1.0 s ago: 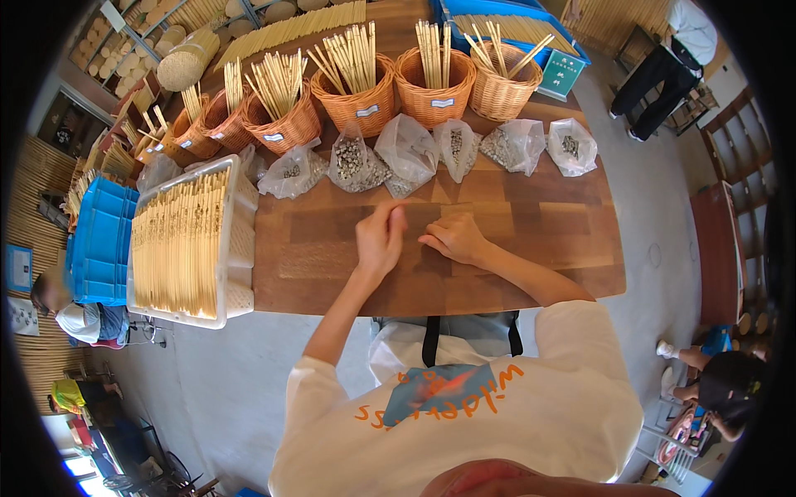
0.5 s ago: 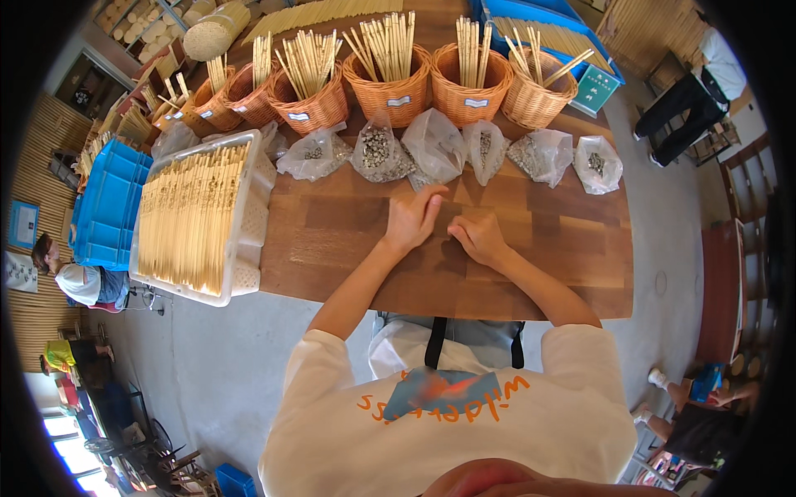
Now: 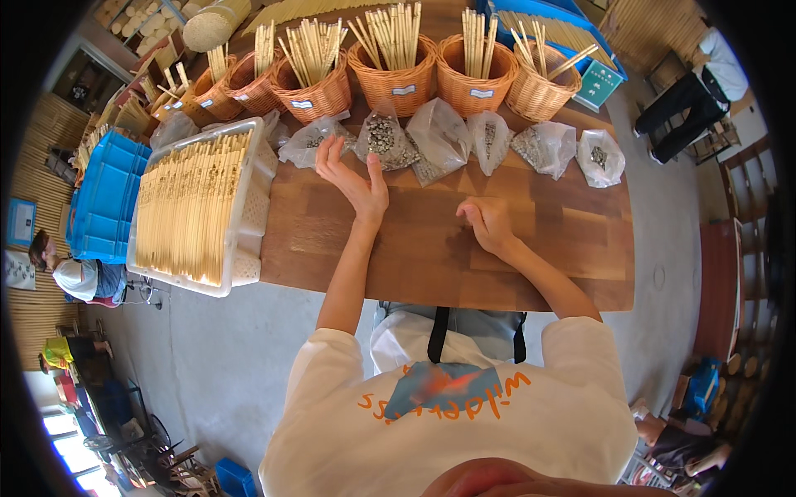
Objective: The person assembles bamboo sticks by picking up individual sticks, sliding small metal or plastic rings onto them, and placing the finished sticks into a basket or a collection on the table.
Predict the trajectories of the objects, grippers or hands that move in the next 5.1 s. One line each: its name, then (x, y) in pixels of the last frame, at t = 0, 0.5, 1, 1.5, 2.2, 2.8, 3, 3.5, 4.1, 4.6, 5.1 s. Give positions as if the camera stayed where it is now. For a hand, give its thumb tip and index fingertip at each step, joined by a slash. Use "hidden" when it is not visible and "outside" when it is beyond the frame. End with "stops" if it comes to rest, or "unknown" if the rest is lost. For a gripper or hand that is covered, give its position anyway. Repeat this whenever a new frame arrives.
clear plastic bag of metal rings: (387, 142) (387, 142) (390, 141) (386, 143) (373, 145) (373, 145) (379, 156) (385, 148) (388, 148) (373, 148) (375, 128)
left hand: (371, 152)/(342, 137) (368, 144)/(358, 129) (362, 135)/(363, 138) (350, 137)/(355, 140) (338, 150)/(325, 129) (339, 154)/(319, 130) (350, 157)/(342, 140) (361, 144)/(366, 133) (358, 139)/(357, 128) (333, 139)/(325, 139) (338, 114)/(330, 115)
right hand: (461, 203)/(462, 211) (400, 102)/(417, 99) (412, 108)/(418, 110) (415, 101)/(420, 107) (397, 85)/(422, 68) (407, 80)/(416, 73) (380, 120)/(384, 118) (396, 146)/(403, 142) (399, 148)/(409, 145) (384, 127)/(395, 125) (397, 102)/(406, 102)

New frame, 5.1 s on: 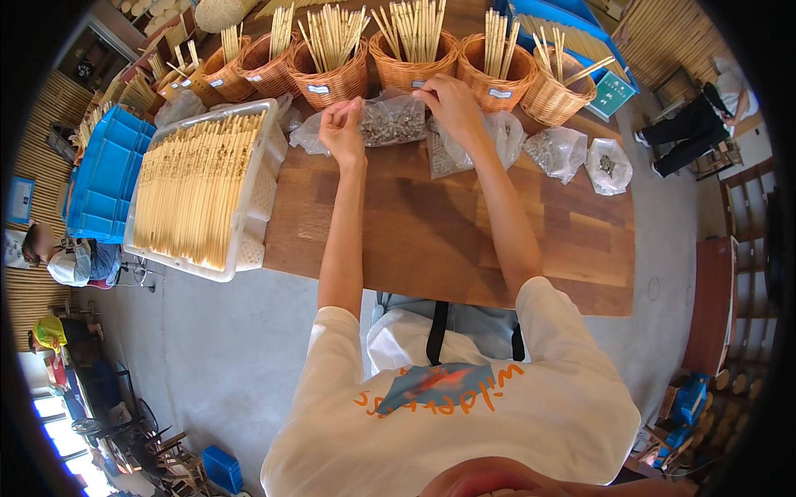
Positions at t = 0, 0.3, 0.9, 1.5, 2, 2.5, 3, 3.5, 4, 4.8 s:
left hand: (354, 104)/(345, 105) (368, 112)/(357, 102) (417, 157)/(372, 98) (412, 151)/(386, 109) (410, 149)/(381, 110) (402, 130)/(357, 95) (378, 129)/(352, 108) stops
right hand: (416, 97)/(425, 97) (418, 108)/(426, 107) (418, 109)/(418, 109) (420, 106)/(416, 110) (422, 106)/(415, 109) (457, 95)/(446, 77) (576, 79)/(578, 62) (502, 76)/(502, 62) (486, 81)/(485, 72) (479, 158)/(460, 153)

